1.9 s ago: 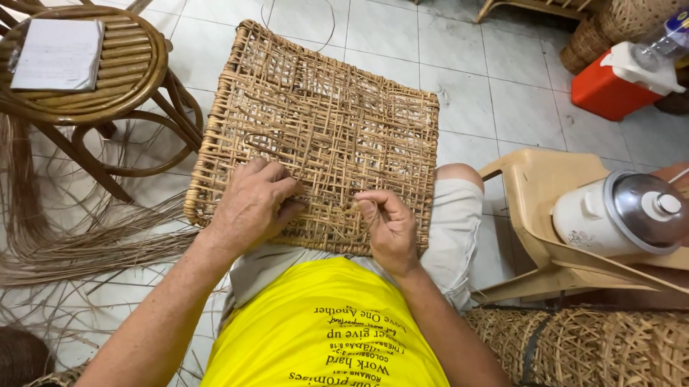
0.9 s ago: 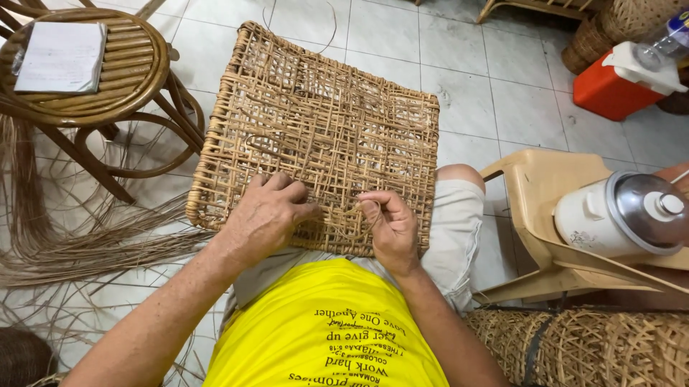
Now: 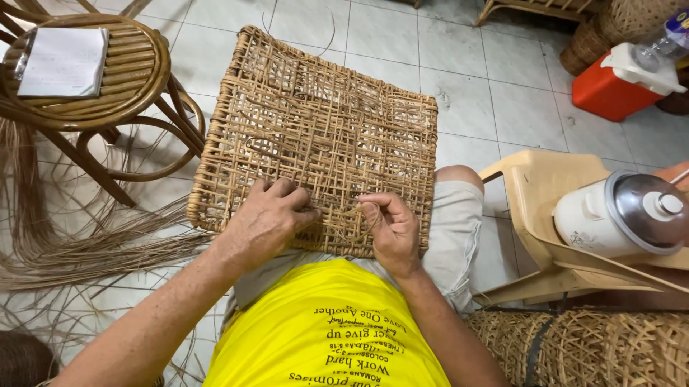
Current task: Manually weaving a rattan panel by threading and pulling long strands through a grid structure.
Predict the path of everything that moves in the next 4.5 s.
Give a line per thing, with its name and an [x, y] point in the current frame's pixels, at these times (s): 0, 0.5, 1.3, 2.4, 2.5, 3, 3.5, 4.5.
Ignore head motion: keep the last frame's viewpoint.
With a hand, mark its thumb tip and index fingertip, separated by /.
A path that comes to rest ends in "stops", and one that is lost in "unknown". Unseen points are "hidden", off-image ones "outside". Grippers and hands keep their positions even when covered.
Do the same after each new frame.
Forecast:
thin rattan strand: [354, 207] [360, 207] [364, 211] [364, 210] [358, 211] [344, 216] [331, 260] [327, 266]
left hand: [300, 225]/[308, 224] [302, 233]/[309, 228] [316, 245]/[315, 217] [321, 241]/[319, 213] [321, 243]/[318, 213] [319, 243]/[319, 214] [318, 243]/[318, 217] [315, 216]/[321, 202]
right hand: [366, 201]/[359, 198] [372, 201]/[365, 197] [375, 207]/[371, 204] [376, 207]/[370, 201] [367, 208]/[361, 204] [356, 203]/[349, 199] [336, 230]/[326, 230] [331, 238]/[329, 243]

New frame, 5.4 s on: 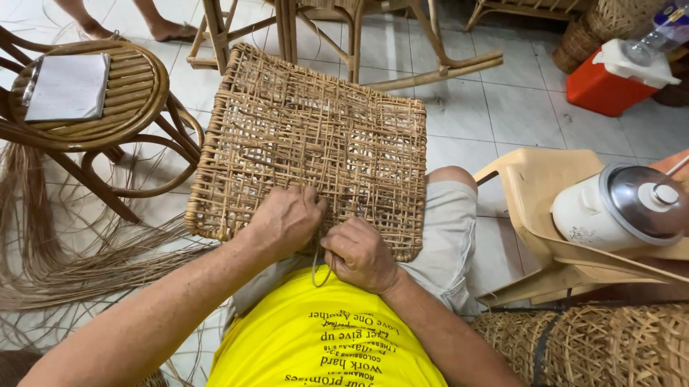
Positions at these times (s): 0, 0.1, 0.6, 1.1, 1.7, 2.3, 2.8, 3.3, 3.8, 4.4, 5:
thin rattan strand: [319, 270] [320, 270] [318, 270] [322, 268] [325, 263] [327, 193] [325, 179] [326, 156] [344, 130] [317, 150] [324, 159]
left hand: [302, 221]/[311, 213] [304, 220]/[310, 213] [310, 210]/[308, 208] [319, 204]/[312, 206] [314, 199]/[312, 197] [333, 179]/[327, 174] [329, 249]/[321, 248] [325, 240]/[320, 236] [319, 239]/[314, 226] [310, 257]/[310, 235] [313, 258]/[316, 238]
right hand: [322, 243]/[326, 249] [321, 244]/[327, 249] [322, 244]/[326, 248] [325, 238]/[324, 242] [324, 232]/[326, 239] [326, 200]/[324, 199] [321, 186]/[326, 191] [329, 158]/[334, 171] [351, 107]/[351, 120] [319, 160]/[327, 169] [322, 154]/[331, 166]

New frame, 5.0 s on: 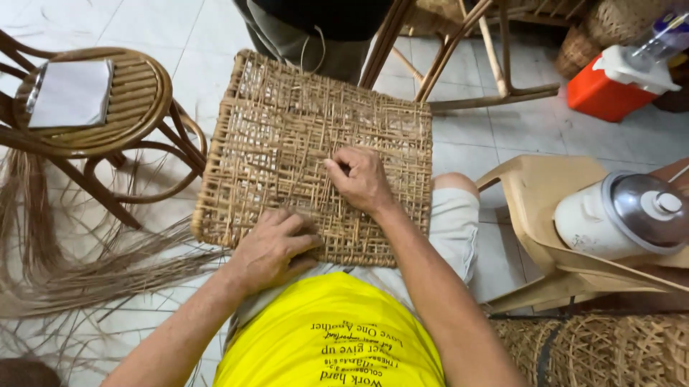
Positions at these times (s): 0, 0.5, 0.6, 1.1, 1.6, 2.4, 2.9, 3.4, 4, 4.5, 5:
thin rattan strand: [331, 163] [362, 152] [362, 154] [369, 142] [376, 153] [361, 173] [357, 180] [358, 156] [354, 171] [351, 191] [349, 186]
left hand: [319, 263]/[322, 243] [310, 237]/[323, 207] [311, 196]/[318, 180] [315, 174]/[318, 163] [307, 178]/[330, 177] [313, 176]/[318, 167] [312, 177]/[316, 171] [316, 187]/[318, 175] [320, 201]/[320, 178] [318, 200]/[320, 179] [323, 203]/[331, 194]
right hand: [328, 159]/[337, 171] [372, 141]/[366, 136] [369, 143]/[373, 135] [369, 148]/[372, 130] [376, 148]/[383, 132] [365, 169]/[360, 164] [362, 175]/[355, 171] [367, 151]/[359, 144] [364, 172]/[357, 163] [360, 173]/[354, 167] [355, 177]/[348, 169]

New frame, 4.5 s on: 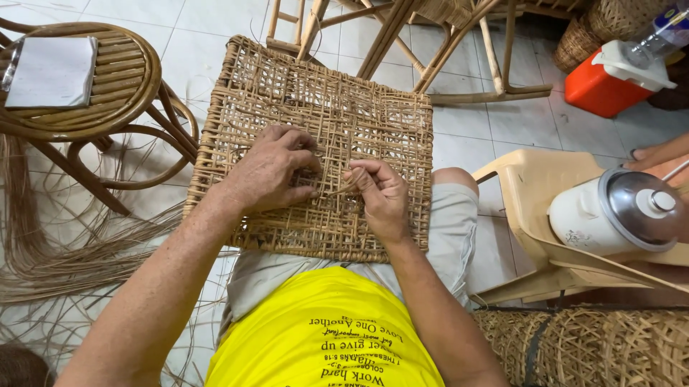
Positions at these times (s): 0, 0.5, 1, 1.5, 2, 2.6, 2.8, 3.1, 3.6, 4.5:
thin rattan strand: [347, 186] [344, 181] [320, 223] [330, 206] [345, 205] [357, 172] [355, 166] [354, 168] [354, 170] [348, 183]
left hand: [312, 195]/[315, 172] [317, 198]/[325, 189] [316, 197]/[318, 195] [319, 199]/[319, 189] [310, 197]/[313, 192] [314, 203]/[320, 184] [314, 205]/[324, 179] [316, 203]/[322, 173] [313, 202]/[322, 175] [309, 207]/[314, 182]
right hand: [356, 168]/[350, 161] [351, 172]/[343, 163] [344, 226]/[328, 218] [352, 215]/[340, 207] [363, 206]/[355, 199] [367, 148]/[361, 135] [364, 157]/[355, 149] [364, 158]/[354, 155] [365, 159]/[354, 158] [351, 178]/[341, 171]

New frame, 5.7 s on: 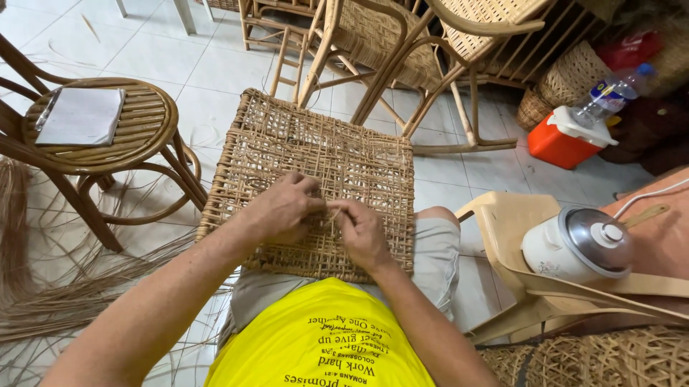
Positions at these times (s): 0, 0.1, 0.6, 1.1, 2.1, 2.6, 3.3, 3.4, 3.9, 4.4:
thin rattan strand: [331, 217] [323, 230] [340, 217] [338, 221] [329, 230] [333, 231] [322, 238] stops
left hand: [303, 229]/[318, 212] [308, 230]/[319, 213] [309, 226]/[316, 212] [311, 227]/[318, 216] [317, 231]/[321, 217] [313, 230]/[309, 215] [320, 209]/[320, 212] [320, 208]/[320, 212] [318, 223]/[325, 210] [317, 220]/[320, 212]
right hand: [334, 212]/[326, 205] [332, 222]/[320, 216] [343, 208]/[337, 202] [339, 215]/[332, 208] [338, 226]/[328, 220] [342, 224]/[335, 221] [328, 231]/[323, 228] stops

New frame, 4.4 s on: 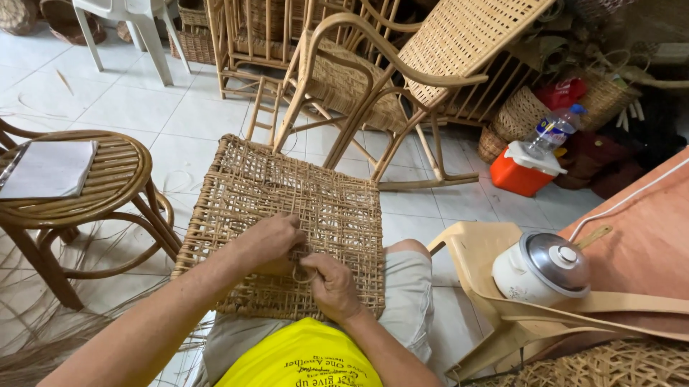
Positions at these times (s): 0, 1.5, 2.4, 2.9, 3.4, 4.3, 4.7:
thin rattan strand: [300, 275] [317, 244] [326, 248] [329, 249] [334, 249] [323, 254] [331, 256]
left hand: [296, 260]/[298, 251] [285, 277]/[288, 273] [271, 289]/[293, 276] [270, 274]/[295, 262] [281, 273]/[293, 263] [289, 247]/[288, 240] [293, 251]/[293, 240]
right hand: [310, 270]/[299, 267] [326, 233]/[318, 230] [323, 239]/[321, 232] [326, 236]/[325, 230] [326, 239]/[325, 233] [316, 249]/[314, 243] [324, 245]/[323, 240]

